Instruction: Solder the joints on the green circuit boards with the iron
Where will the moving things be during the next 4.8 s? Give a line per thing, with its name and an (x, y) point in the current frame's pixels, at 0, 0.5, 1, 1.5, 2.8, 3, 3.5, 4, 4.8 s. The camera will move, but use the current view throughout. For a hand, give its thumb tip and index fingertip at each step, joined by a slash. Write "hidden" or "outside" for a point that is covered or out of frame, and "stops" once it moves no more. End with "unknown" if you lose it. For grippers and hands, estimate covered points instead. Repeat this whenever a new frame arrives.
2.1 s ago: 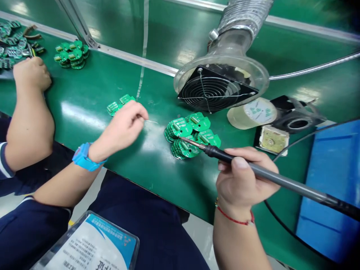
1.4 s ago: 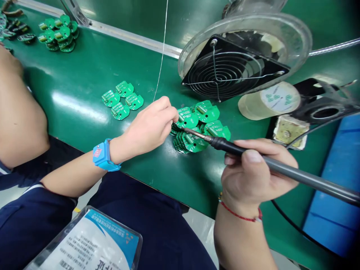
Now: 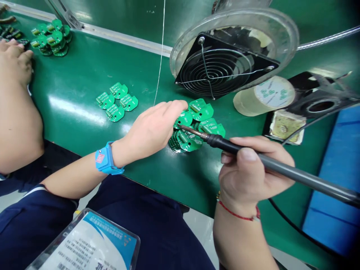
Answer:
soldering iron: (269, 163) (243, 159) (294, 163) (304, 169) (298, 164) (306, 167) (295, 178) (291, 178) (288, 176)
solder wire: (158, 83) (178, 82) (144, 79) (137, 60) (154, 65) (146, 70) (149, 84) (154, 86) (161, 88)
left hand: (167, 119)/(183, 113) (198, 148)/(215, 146) (178, 127)/(178, 131) (166, 107)/(170, 112) (183, 109)/(182, 114) (177, 113)/(183, 115) (169, 135)/(170, 143) (173, 138)/(174, 144) (181, 141)/(177, 146)
right hand: (240, 147)/(234, 139) (211, 146)/(222, 127) (256, 140)/(269, 124) (262, 146)/(261, 137) (263, 144)/(263, 135) (278, 151)/(276, 140) (269, 170)/(266, 161) (265, 169)/(259, 160) (265, 168)/(264, 159)

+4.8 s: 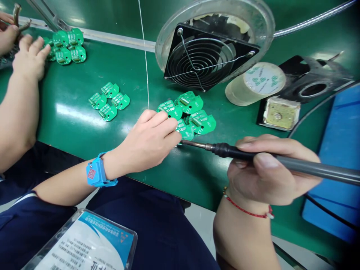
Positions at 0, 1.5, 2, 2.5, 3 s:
soldering iron: (271, 160) (302, 156) (299, 155) (298, 154) (300, 152)
solder wire: (147, 84) (163, 72) (169, 75) (171, 75) (174, 74)
left hand: (172, 134)/(169, 140) (186, 120)/(185, 126) (189, 121)/(188, 129) (190, 121)/(190, 130) (193, 122)/(200, 126)
right hand: (251, 154)/(247, 145) (287, 151)/(285, 139) (288, 150)/(287, 138) (290, 148)/(284, 137) (291, 148)/(283, 136)

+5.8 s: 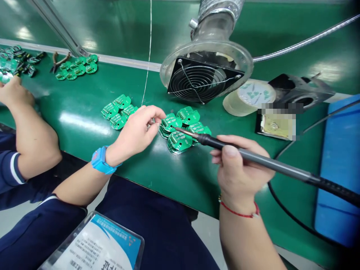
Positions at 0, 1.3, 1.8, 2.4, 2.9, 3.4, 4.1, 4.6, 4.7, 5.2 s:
soldering iron: (259, 160) (248, 158) (223, 156) (252, 156) (250, 157) (243, 156) (264, 150) stops
solder wire: (146, 81) (144, 91) (169, 90) (140, 106) (122, 91) (130, 95) (142, 89) (149, 89) (150, 91) (153, 90)
left hand: (157, 123)/(164, 121) (158, 129)/(172, 120) (194, 148)/(207, 147) (166, 149)/(167, 153) (143, 123)/(150, 125) (150, 125)/(157, 128) (166, 116)/(172, 120) (174, 117)/(178, 121) (176, 117)/(178, 122) (179, 117)/(180, 124)
right hand: (224, 145)/(220, 137) (215, 146)/(212, 137) (197, 147)/(204, 129) (222, 142)/(230, 126) (219, 145)/(216, 137) (212, 145)/(209, 136) (239, 138)/(238, 132) (236, 137)/(234, 131) stops

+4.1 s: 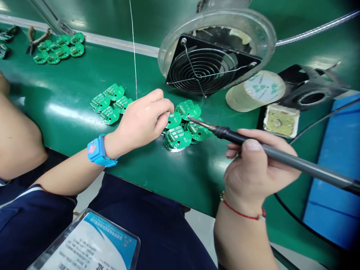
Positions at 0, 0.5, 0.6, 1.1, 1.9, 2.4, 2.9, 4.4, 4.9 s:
soldering iron: (272, 152) (269, 151) (269, 151) (271, 151) (280, 155) (265, 159) (262, 159) (277, 158) (246, 160)
solder wire: (136, 76) (143, 78) (145, 79) (149, 79) (135, 79) (144, 90) (150, 94) (136, 102) (166, 86)
left hand: (163, 110)/(169, 115) (172, 111)/(176, 116) (174, 112)/(176, 117) (178, 112)/(179, 119) (160, 122)/(166, 126) (159, 137)/(163, 143) (168, 140)/(169, 145) (170, 140)/(181, 136) (210, 144)/(205, 147)
right hand: (244, 137)/(243, 130) (241, 137)/(239, 129) (240, 137)/(238, 129) (240, 135)/(240, 127) (260, 146)/(256, 136) (243, 153)/(235, 147) (242, 152)/(236, 146) (254, 146)/(248, 138) (211, 147)/(219, 129)

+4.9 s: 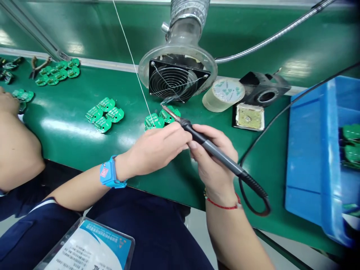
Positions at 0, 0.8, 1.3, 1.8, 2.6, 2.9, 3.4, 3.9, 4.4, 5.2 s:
soldering iron: (214, 150) (257, 160) (250, 158) (248, 156) (255, 157) (259, 154) (253, 149) (241, 150) (213, 148) (209, 148)
solder wire: (145, 97) (121, 101) (124, 104) (129, 104) (103, 93) (106, 89) (75, 77) (44, 76) (115, 91) (120, 101)
green four-board circuit panel: (164, 121) (164, 121) (164, 121) (164, 121) (164, 121) (169, 127) (122, 107) (102, 112) stops
left hand: (185, 140)/(182, 143) (153, 132)/(158, 134) (156, 131)/(161, 133) (161, 131)/(166, 133) (146, 113)/(146, 112) (151, 120)/(149, 119) (110, 101)/(103, 104) (86, 99)/(83, 101) (132, 130)/(138, 133) (140, 128)/(145, 132)
right hand: (187, 143)/(191, 127) (234, 152)/(233, 146) (230, 152)/(228, 145) (230, 150)/(228, 143) (240, 150)/(238, 142) (250, 151)/(248, 142) (258, 154)/(258, 145) (236, 148)/(236, 139) (188, 138)/(186, 135) (184, 139)/(182, 135)

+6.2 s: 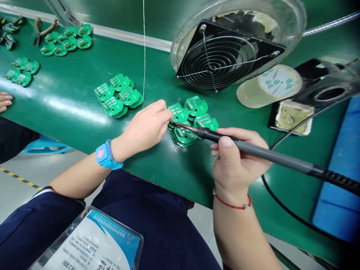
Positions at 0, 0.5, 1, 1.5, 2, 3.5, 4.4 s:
soldering iron: (259, 151) (292, 148) (285, 146) (284, 146) (285, 146) (282, 152) (282, 155)
solder wire: (144, 83) (161, 62) (166, 62) (168, 65) (169, 67) (147, 79) (136, 71)
left hand: (166, 119)/(170, 122) (172, 107)/(180, 111) (182, 105)/(184, 110) (189, 107)/(187, 115) (186, 107)/(193, 109) (178, 119)/(191, 115) (162, 113)/(173, 116)
right hand: (220, 136)/(217, 131) (262, 133)/(258, 129) (246, 128)/(242, 123) (248, 129)/(244, 124) (247, 128)/(242, 122) (240, 132)/(235, 126) (240, 134)/(236, 127)

